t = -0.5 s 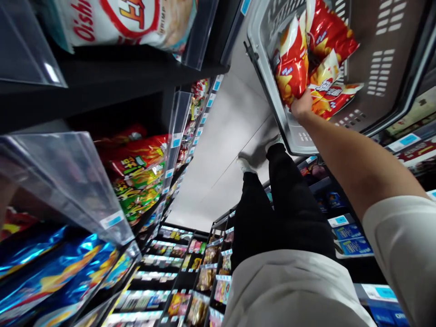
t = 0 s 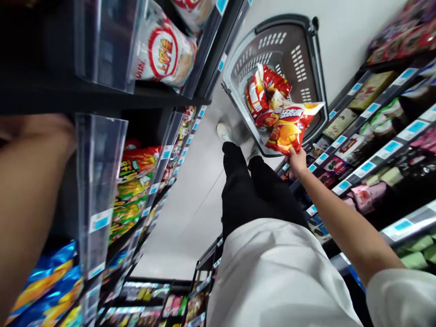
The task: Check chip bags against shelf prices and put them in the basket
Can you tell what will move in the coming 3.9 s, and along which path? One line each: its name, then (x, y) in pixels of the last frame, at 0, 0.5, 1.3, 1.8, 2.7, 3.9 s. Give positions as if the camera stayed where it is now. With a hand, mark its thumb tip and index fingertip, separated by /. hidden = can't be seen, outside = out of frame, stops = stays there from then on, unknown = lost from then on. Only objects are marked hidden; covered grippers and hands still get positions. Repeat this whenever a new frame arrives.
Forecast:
red and white chip bag: (292, 127) (322, 192) outside hidden outside outside
right hand: (287, 143)/(290, 147) (338, 223)/(324, 216) outside/(359, 322) outside outside outside

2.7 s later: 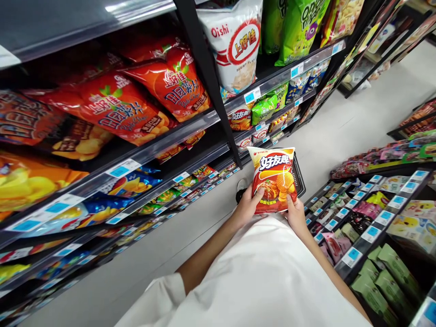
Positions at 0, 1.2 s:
red and white chip bag: (274, 180) (255, 180)
left hand: (265, 187)/(264, 183) (249, 188)/(253, 181)
right hand: (286, 193)/(283, 199) (269, 197)/(266, 198)

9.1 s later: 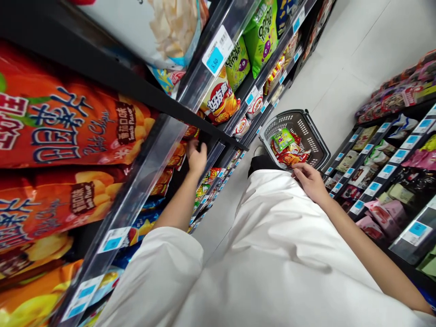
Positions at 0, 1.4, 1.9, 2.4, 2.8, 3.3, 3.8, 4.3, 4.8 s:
green onion rings bag: (283, 141) (281, 138) (285, 154) (275, 226) (233, 284) (186, 293) (191, 272) (255, 219) (294, 191)
right hand: (293, 169)/(291, 168) (279, 147)/(280, 148) (282, 164)/(286, 166) (273, 248)/(278, 243) (235, 317)/(244, 300) outside (215, 314)/(223, 294) (291, 227)/(289, 212) (307, 210)/(309, 189)

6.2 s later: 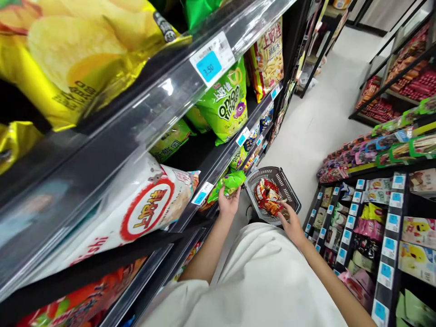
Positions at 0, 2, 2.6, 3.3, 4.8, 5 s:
green onion rings bag: (228, 185) hidden (223, 173) (224, 173) (235, 160) (234, 163)
right hand: (279, 212)/(279, 203) (305, 226)/(302, 222) (308, 227)/(305, 223) (309, 225)/(305, 221) (301, 230)/(299, 228) (299, 230)/(296, 227)

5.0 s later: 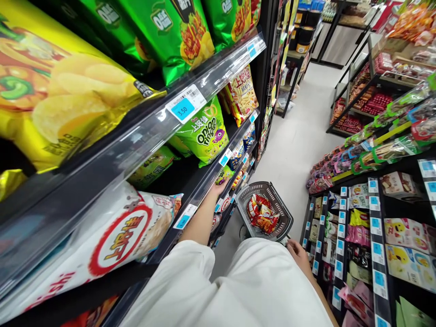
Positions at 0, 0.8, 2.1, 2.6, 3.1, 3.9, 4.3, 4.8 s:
green onion rings bag: (220, 182) (210, 198) (210, 198) (210, 198) (210, 197) (215, 188) (207, 197) (207, 197)
right hand: (287, 243)/(286, 242) (285, 240)/(284, 239) (281, 243)/(281, 241) (283, 243)/(282, 240) (283, 243)/(282, 241) (284, 246)/(285, 245) (286, 248)/(286, 246) (285, 252)/(285, 250)

